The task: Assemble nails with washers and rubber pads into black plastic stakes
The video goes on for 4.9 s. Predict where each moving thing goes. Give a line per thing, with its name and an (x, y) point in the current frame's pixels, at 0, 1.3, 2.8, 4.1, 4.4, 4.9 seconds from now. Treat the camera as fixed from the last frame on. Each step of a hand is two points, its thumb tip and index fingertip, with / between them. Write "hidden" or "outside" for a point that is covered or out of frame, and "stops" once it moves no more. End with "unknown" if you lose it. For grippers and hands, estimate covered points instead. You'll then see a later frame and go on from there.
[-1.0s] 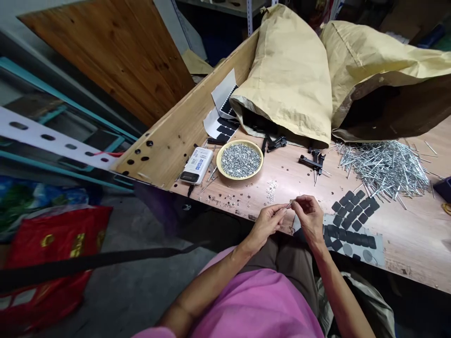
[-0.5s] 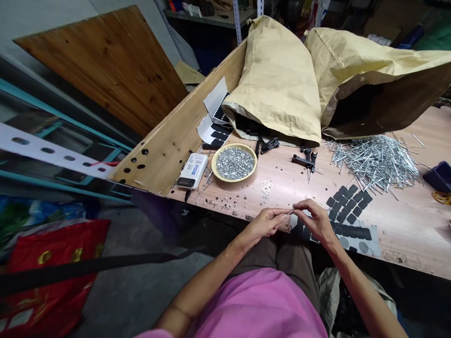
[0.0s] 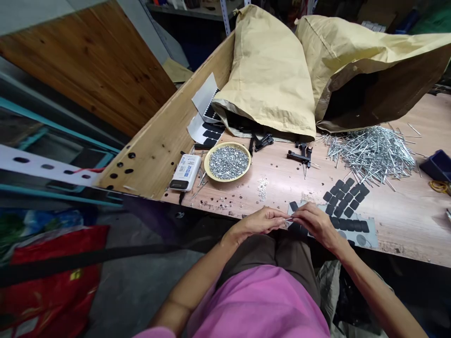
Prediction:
black plastic stake with nail: (287, 220) (305, 226) (366, 191) (355, 194) (365, 190) (350, 200)
left hand: (290, 220)/(295, 221) (309, 226)/(310, 234) unknown
right hand: (296, 220)/(289, 219) (315, 226)/(307, 225) (364, 193)/(358, 195) (354, 198)/(348, 203) (355, 198)/(350, 203) (351, 201)/(347, 207)

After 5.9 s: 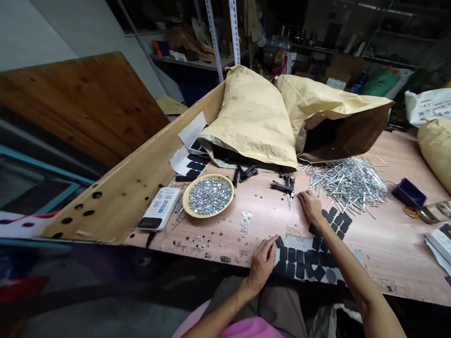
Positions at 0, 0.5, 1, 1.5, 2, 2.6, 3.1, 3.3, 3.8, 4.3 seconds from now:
black plastic stake with nail: (281, 188) (277, 233) (236, 243) (243, 237) (258, 238) (267, 248) (273, 256) (276, 259) (281, 258) (288, 270)
left hand: (271, 245)/(279, 235) (273, 235)/(278, 231) (237, 242)/(241, 233) (243, 235)/(249, 227) (260, 239)/(267, 232) (270, 253)/(274, 244) (276, 261)/(283, 259) (276, 264)/(284, 261) (280, 267)/(286, 264) (299, 249)/(299, 245)
right hand: (300, 193)/(298, 194) (280, 233)/(275, 231) (250, 212)/(248, 212) (254, 219)/(256, 218) (263, 230)/(268, 228) (271, 246)/(269, 243) (279, 260)/(275, 258) (282, 263)/(278, 261) (283, 256)/(288, 269) (293, 258)/(286, 255)

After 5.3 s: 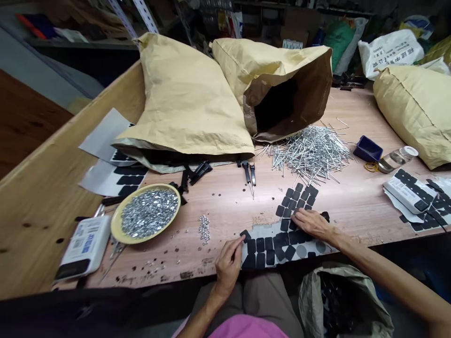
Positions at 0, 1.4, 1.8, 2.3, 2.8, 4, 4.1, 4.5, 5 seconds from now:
black plastic stake with nail: (294, 215) (297, 201) hidden hidden hidden hidden hidden hidden hidden
black plastic stake with nail: (253, 174) (253, 174) (253, 174) (253, 174) hidden (181, 289) (182, 289) (214, 238) (223, 243)
left hand: (238, 244)/(245, 238) (240, 243)/(247, 236) (237, 246)/(244, 239) (237, 240)/(247, 232) (229, 229)/(239, 223) (175, 245)/(192, 236) (179, 244)/(197, 233) (207, 240)/(222, 228) (220, 243)/(232, 230)
right hand: (303, 204)/(296, 206) (296, 204)/(297, 209) (336, 258)/(334, 259) (284, 224)/(284, 223) unknown

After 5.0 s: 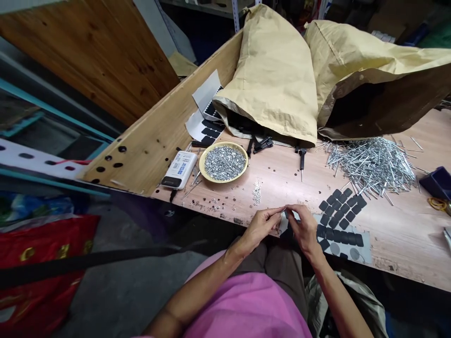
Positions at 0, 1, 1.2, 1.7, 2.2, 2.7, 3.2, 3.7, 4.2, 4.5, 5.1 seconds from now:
black plastic stake with nail: (278, 215) (289, 228) (291, 227) (298, 222) (297, 223) (327, 211) (345, 212) (354, 201) (355, 202) (344, 209) (387, 300)
black plastic stake with nail: (302, 160) (302, 160) (302, 160) (302, 160) (302, 160) (302, 160) (302, 160) (302, 160) (302, 164) (303, 164) (300, 191)
left hand: (285, 213)/(288, 208) (288, 231)/(296, 230) (289, 230)/(296, 228) (298, 225)/(305, 223) (306, 222)/(306, 219) (333, 214)/(328, 208) (303, 205)/(296, 194) (313, 198)/(307, 187) (308, 174)/(301, 170) (301, 172)/(301, 171) (320, 202)/(313, 198)
right hand: (288, 211)/(284, 210) (296, 230)/(291, 232) (296, 229)/(293, 233) (308, 220)/(299, 219) (311, 217)/(309, 225) (339, 217)/(333, 217) (350, 211)/(344, 212) (351, 210)/(343, 212) (354, 203)/(349, 202) (349, 209)/(342, 210) (384, 291)/(377, 290)

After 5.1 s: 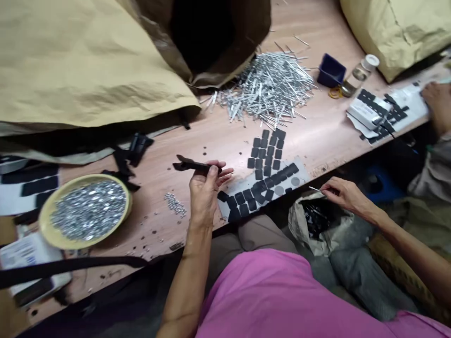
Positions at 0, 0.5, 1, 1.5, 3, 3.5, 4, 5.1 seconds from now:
black plastic stake with nail: (197, 166) (223, 205) (194, 212) (154, 256) (166, 260) (196, 234) (202, 258) (181, 278)
left hand: (218, 163)/(216, 161) (240, 206)/(250, 197) (204, 205)/(210, 198) (143, 225)/(164, 213) (151, 230)/(165, 212) (194, 226)/(209, 209) (201, 227)/(216, 210) (178, 242)/(190, 230)
right hand: (320, 188)/(318, 190) (254, 202)/(253, 199) (193, 201)/(201, 190) (164, 183)/(167, 188) (177, 188)/(175, 189) (199, 210)/(209, 201) (207, 213)/(215, 205) (187, 236)/(201, 228)

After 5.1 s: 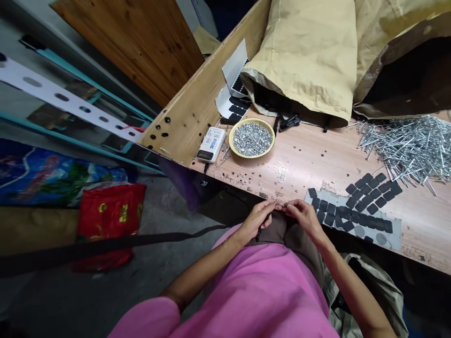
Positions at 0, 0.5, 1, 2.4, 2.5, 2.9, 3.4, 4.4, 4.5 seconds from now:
black plastic stake with nail: (262, 226) (280, 223) (312, 213) (309, 192) (314, 193) (315, 200) (329, 209) (337, 212) (339, 212)
left hand: (278, 203)/(281, 202) (303, 208)/(307, 206) (317, 215)/(321, 213) (317, 190)/(320, 189) (321, 193)/(322, 193) (329, 199)/(323, 202) (341, 209)/(337, 213) (346, 214)/(346, 216) (349, 213)/(347, 214)
right hand: (287, 205)/(287, 207) (305, 199)/(302, 200) (326, 210)/(319, 211) (337, 209)/(330, 205) (334, 210)/(328, 207) (330, 211)/(327, 215) (340, 206)/(339, 205) (350, 213)/(342, 212) (351, 213)/(342, 211)

